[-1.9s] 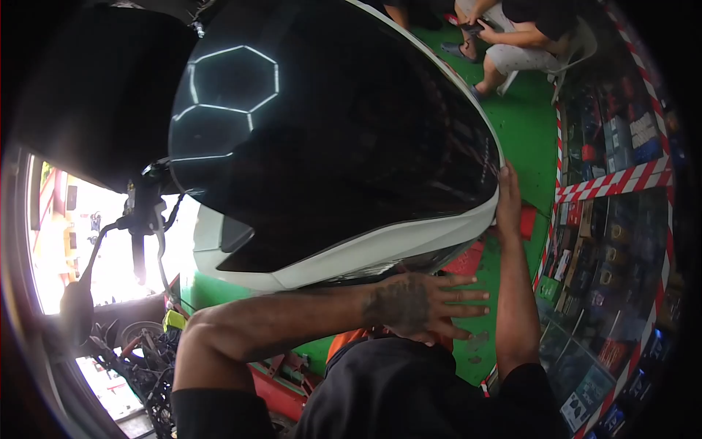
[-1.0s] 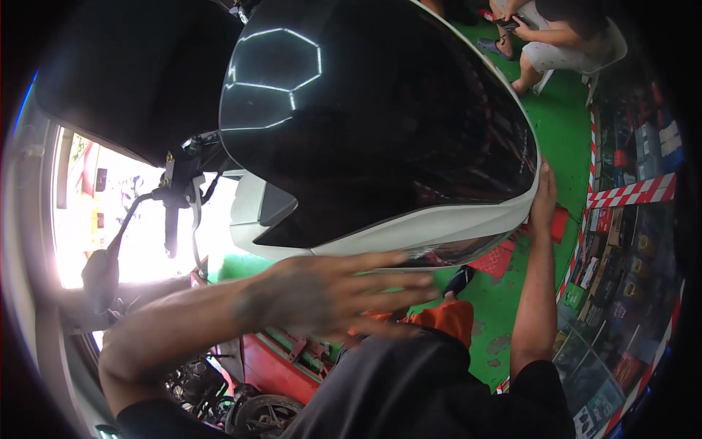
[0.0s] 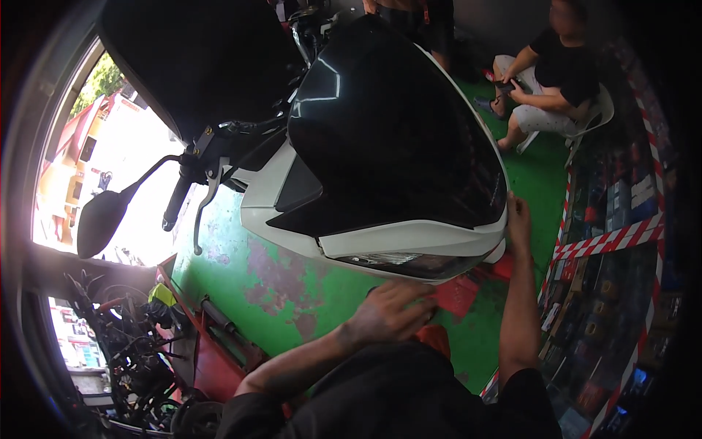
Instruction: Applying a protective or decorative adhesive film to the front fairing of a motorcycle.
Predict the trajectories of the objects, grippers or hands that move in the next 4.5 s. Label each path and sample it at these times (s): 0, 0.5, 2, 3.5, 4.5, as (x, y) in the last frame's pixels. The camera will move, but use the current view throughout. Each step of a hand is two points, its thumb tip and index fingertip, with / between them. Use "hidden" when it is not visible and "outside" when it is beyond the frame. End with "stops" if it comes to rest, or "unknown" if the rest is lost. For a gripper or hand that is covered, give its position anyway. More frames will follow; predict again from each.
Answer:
left hand: (415, 321)/(427, 301) (358, 276)/(317, 243) (294, 245)/(297, 261) (351, 245)/(347, 255) (450, 252)/(445, 257)
right hand: (510, 193)/(508, 199) (512, 191)/(510, 192) (403, 47)/(399, 46) (453, 104)/(454, 104) (497, 204)/(497, 202)

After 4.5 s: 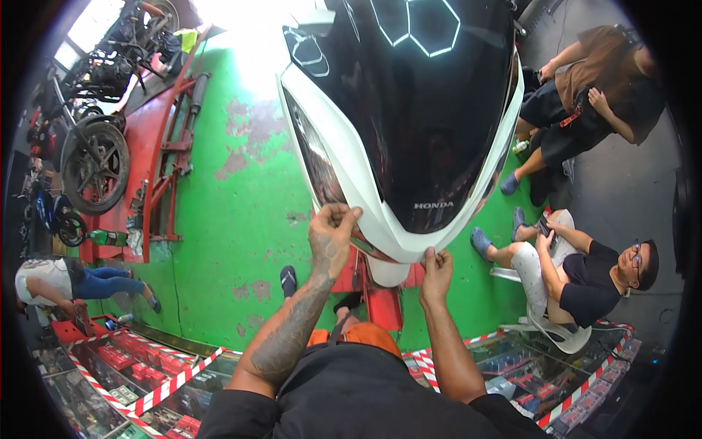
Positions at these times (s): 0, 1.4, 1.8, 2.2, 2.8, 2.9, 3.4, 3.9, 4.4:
white V-shaped front fairing trim: (412, 246) (436, 239) (435, 241) (421, 243) (404, 255) (402, 260) (418, 250) (414, 248) (414, 245)
left hand: (357, 210)/(350, 211) (264, 58)/(260, 85) (277, 52)/(267, 69) (284, 49)/(274, 70) (288, 134)/(292, 123) (293, 166)/(311, 159) (300, 227)/(333, 253) (282, 203)/(312, 230) (284, 213)/(314, 241)
right hand: (431, 250)/(434, 252) (518, 87)/(517, 90) (522, 85)/(522, 90) (526, 77)/(523, 84) (451, 233)/(468, 230) (431, 255)/(447, 254) (426, 248)/(437, 252) (426, 247)/(436, 251) (426, 246)/(440, 255)

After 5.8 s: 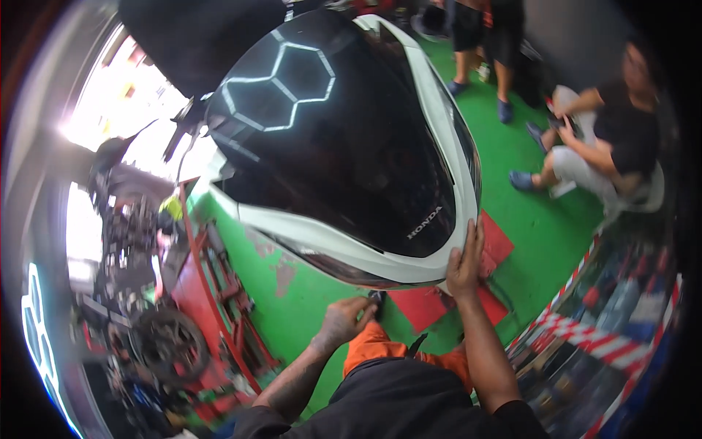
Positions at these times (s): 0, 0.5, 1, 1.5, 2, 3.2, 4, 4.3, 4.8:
white V-shaped front fairing trim: (443, 263) (444, 248) (445, 244) (451, 260) (442, 262) (457, 242) (424, 263) (430, 256) (433, 256)
left hand: (377, 311)/(378, 303) (448, 334)/(438, 319) (444, 372)/(435, 364) (504, 332)/(492, 333) (505, 275)/(493, 274) (430, 126)/(437, 189) (432, 271)/(420, 292) (428, 268)/(418, 290) (435, 292)/(425, 295)
right hand: (453, 248)/(473, 222) (448, 248)/(468, 212) (460, 223)/(467, 181) (392, 63)/(356, 39) (407, 65)/(351, 41) (404, 54)/(347, 67) (411, 23)/(394, 19) (477, 144)/(473, 169) (480, 148)/(475, 179)

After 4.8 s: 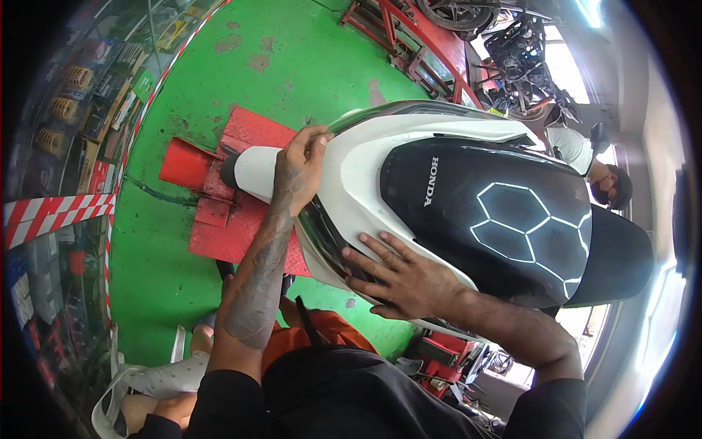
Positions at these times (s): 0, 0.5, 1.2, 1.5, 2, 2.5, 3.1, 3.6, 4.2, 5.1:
white V-shaped front fairing trim: (360, 173) (364, 171) (360, 170) (356, 169) (322, 154) (351, 162) (344, 163) (344, 164) (339, 168) (478, 243)
left hand: (322, 137)/(325, 130) (343, 129)/(315, 141) (332, 118)/(312, 141) (329, 118)/(307, 142) (322, 118)/(302, 135) (314, 116)/(287, 132) (297, 117)/(283, 139) (302, 131)/(279, 152) (308, 148)/(289, 152) (413, 286)/(414, 270)
right hand: (377, 314)/(357, 282) (374, 305)/(359, 274) (335, 300)/(315, 265) (406, 323)/(387, 296) (418, 347)/(409, 335) (476, 340)/(504, 298) (474, 337)/(499, 302) (474, 338)/(501, 298) (473, 336)/(514, 293) (481, 341)/(536, 315)

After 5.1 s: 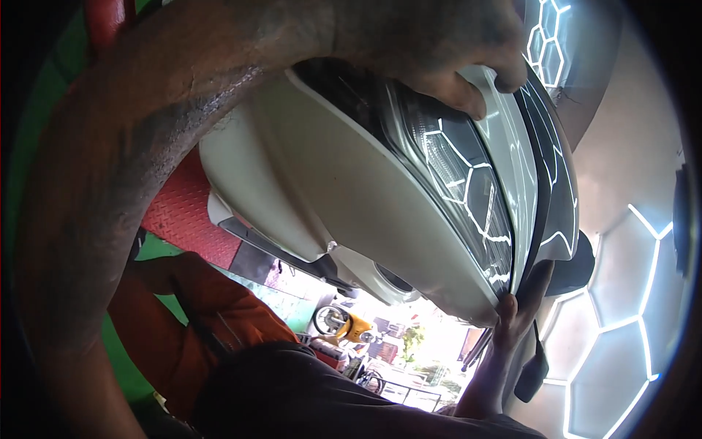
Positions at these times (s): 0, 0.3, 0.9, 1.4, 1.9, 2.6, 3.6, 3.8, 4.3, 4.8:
white V-shaped front fairing trim: (499, 126) (514, 173) (507, 155) (507, 180) (494, 192) outside outside outside outside outside
left hand: (469, 107)/(475, 71) (483, 163)/(512, 134) (451, 196)/(486, 171) (429, 191)/(461, 170) (463, 173)/(489, 158) (495, 162)/(509, 152) unknown
right hand: (504, 301)/(550, 259) (505, 296)/(547, 250) (513, 288)/(557, 252) (514, 291)/(535, 270) (489, 277)/(544, 215) (504, 219)/(523, 186) (510, 107)/(425, 126) (522, 46)/(407, 104) (470, 38)/(404, 122) (403, 74)/(356, 156)

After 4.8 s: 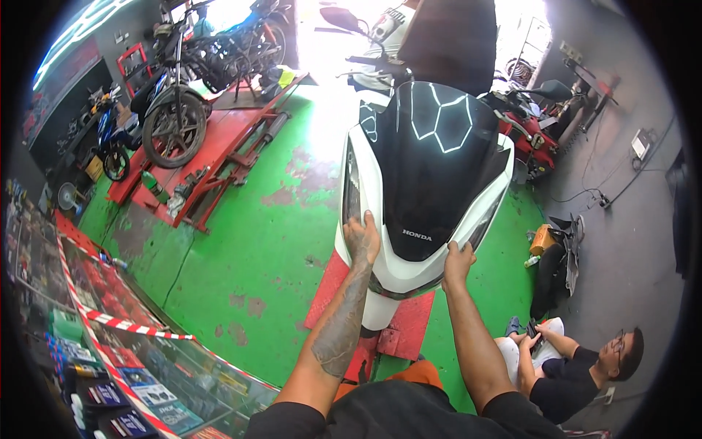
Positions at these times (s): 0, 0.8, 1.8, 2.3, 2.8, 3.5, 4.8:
left hand: (371, 213)/(364, 220) (350, 210)/(347, 213) (353, 119)/(345, 129) (354, 122)/(345, 132) (352, 122)/(344, 132) (303, 362)/(300, 354) (200, 270)/(199, 272)
right hand: (454, 245)/(469, 246) (474, 239)/(473, 240) (510, 171)/(509, 177) (511, 172)/(510, 177) (510, 173)/(510, 177) (468, 251)/(485, 242) (472, 300)/(477, 289)

